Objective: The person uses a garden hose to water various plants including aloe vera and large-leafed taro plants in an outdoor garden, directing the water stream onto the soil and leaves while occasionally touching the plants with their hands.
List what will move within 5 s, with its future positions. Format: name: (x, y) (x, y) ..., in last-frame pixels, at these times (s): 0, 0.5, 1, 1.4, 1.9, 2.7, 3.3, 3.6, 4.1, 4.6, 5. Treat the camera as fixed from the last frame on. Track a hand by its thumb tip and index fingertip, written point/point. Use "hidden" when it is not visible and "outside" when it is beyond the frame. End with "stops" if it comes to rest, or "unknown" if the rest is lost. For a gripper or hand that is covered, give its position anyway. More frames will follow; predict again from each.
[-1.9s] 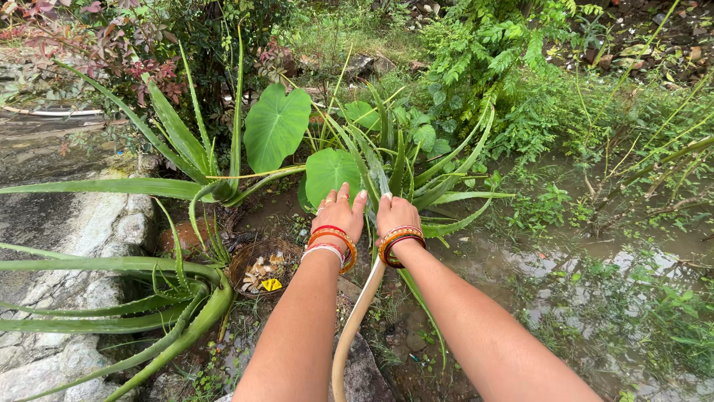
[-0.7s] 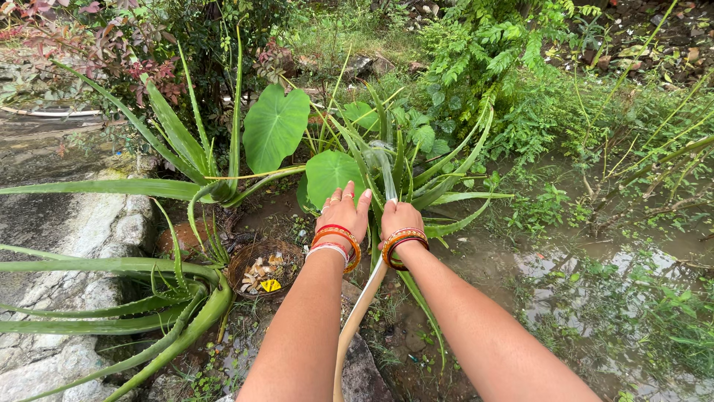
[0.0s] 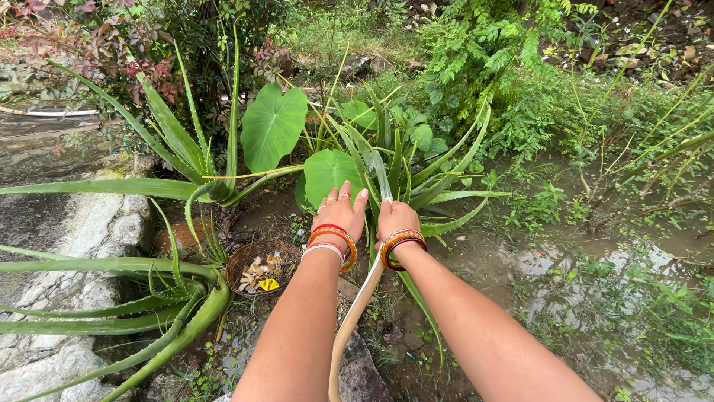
beige garden hose: (350, 320) (352, 320) (355, 311) (355, 311) (356, 309) (355, 308) (356, 305) (358, 308) (359, 308) (357, 315) (357, 314)
left hand: (364, 192)/(343, 183) (366, 195)/(349, 188) (372, 198)/(354, 193) (372, 197)/(356, 193) (370, 195)/(353, 190) (369, 194)/(352, 187) stops
right hand: (387, 197)/(380, 222) (392, 212)/(386, 231) (384, 226)/(380, 240) (391, 230)/(386, 238) (385, 218)/(381, 233) (384, 209)/(378, 227) (380, 208)/(375, 230) (392, 209)/(385, 229) (394, 205)/(388, 227) (396, 202)/(390, 223) (395, 200)/(389, 219)

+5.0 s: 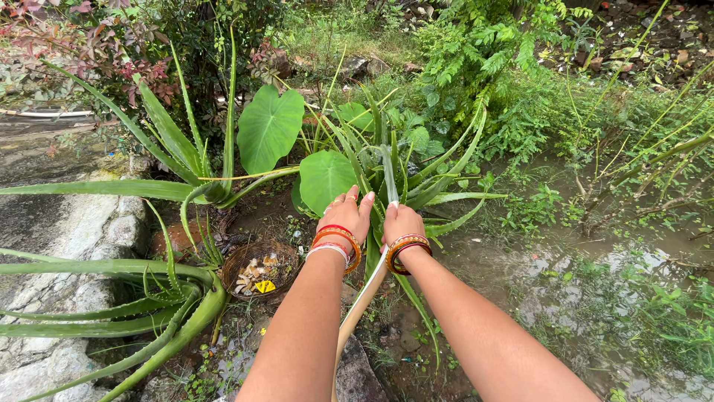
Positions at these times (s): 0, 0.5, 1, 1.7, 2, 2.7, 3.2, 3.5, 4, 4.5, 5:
beige garden hose: (354, 317) (352, 313) (335, 326) (336, 332) (341, 320) (333, 318) (293, 317) (278, 332) (288, 354) (293, 363) (299, 363)
left hand: (369, 194)/(352, 186) (370, 194)/(353, 187) (370, 202)/(353, 193) (368, 211)/(354, 203) (372, 210)/(358, 202) (354, 213)/(352, 233) (299, 209)/(292, 220) (279, 212)/(270, 224) (292, 212)/(285, 222) (297, 212)/(290, 222) (294, 209)/(292, 220)
right hand: (392, 202)/(386, 222) (388, 205)/(383, 224) (378, 211)/(378, 222) (382, 211)/(385, 223) (382, 215)/(383, 225) (360, 207)/(366, 222) (318, 227)/(314, 228) (326, 234)/(339, 215) (335, 234)/(347, 199) (336, 236)/(346, 202) (336, 240)/(343, 209)

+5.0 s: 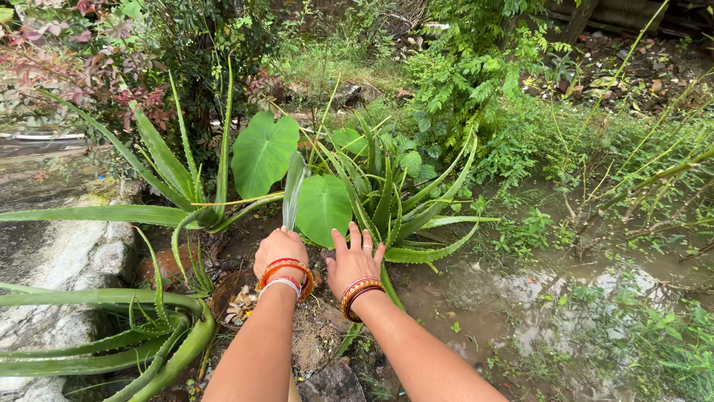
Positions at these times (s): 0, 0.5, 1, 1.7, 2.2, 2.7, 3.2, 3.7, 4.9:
beige garden hose: (293, 391) (292, 390) (281, 363) (267, 325) (264, 330) (279, 344) (287, 350) (284, 348) (272, 343)
left hand: (289, 231)/(287, 242) (291, 234)/(288, 245) (291, 235)/(287, 246) (209, 209)/(211, 221) (192, 206)/(196, 218) (205, 211)/(208, 222) (206, 209)/(209, 222) (207, 210)/(212, 222) (207, 222)/(209, 233)

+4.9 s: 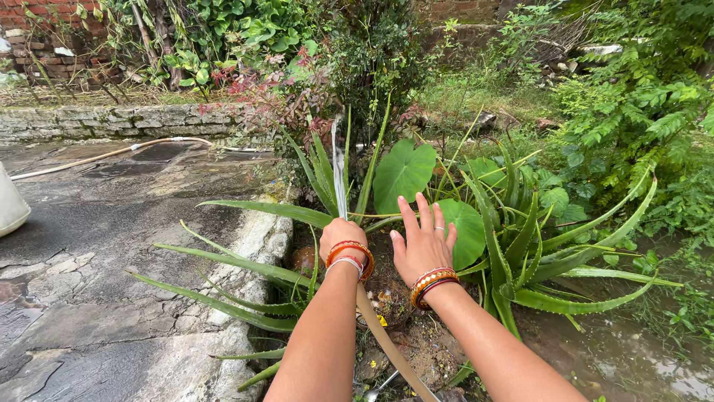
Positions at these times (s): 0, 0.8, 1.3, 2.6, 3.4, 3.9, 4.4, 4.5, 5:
beige garden hose: (385, 342) (383, 343) (384, 344) (386, 344) (395, 353) (402, 362) stops

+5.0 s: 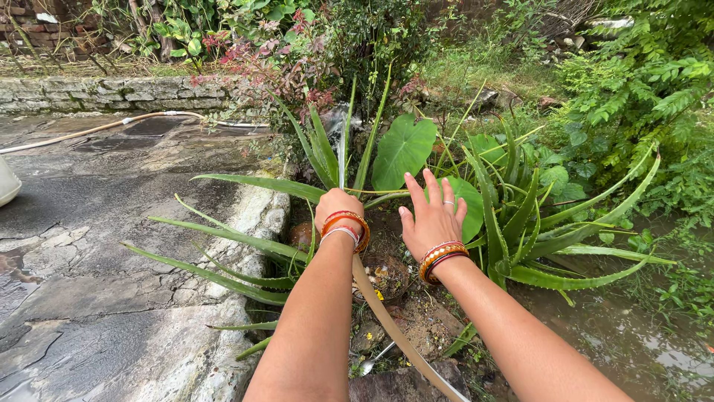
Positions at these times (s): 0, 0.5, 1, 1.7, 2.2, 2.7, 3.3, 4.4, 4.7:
beige garden hose: (394, 332) (389, 325) (385, 321) (385, 319) (394, 312) stops
left hand: (353, 197)/(345, 207) (351, 198)/(344, 208) (347, 199)/(342, 209) (349, 199)/(344, 208) (355, 193)/(352, 202) (358, 194)/(354, 200) (357, 196)/(355, 204) (360, 203)/(359, 210) (365, 209)/(363, 216)

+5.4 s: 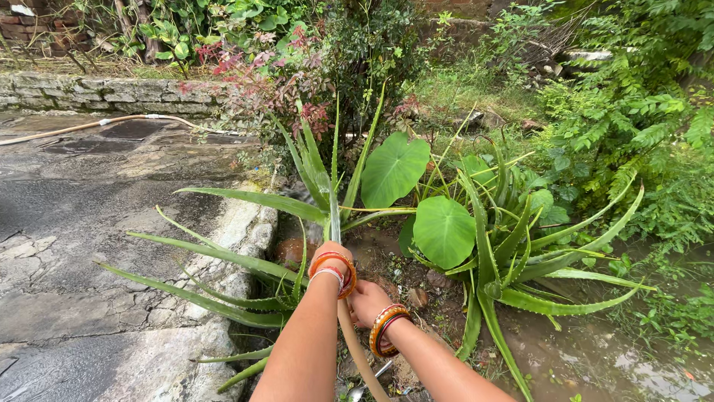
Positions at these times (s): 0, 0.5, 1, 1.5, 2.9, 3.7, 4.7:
beige garden hose: (356, 351) (353, 360) (353, 358) (354, 369) outside outside (335, 396)
left hand: (343, 255)/(338, 260) (345, 261)/(340, 268) (345, 257)/(340, 264) (349, 268)/(341, 268) (306, 305)/(305, 305) (308, 305)/(306, 306) (316, 294)/(311, 293)
right hand: (347, 288)/(344, 295) (366, 278)/(377, 251) unknown

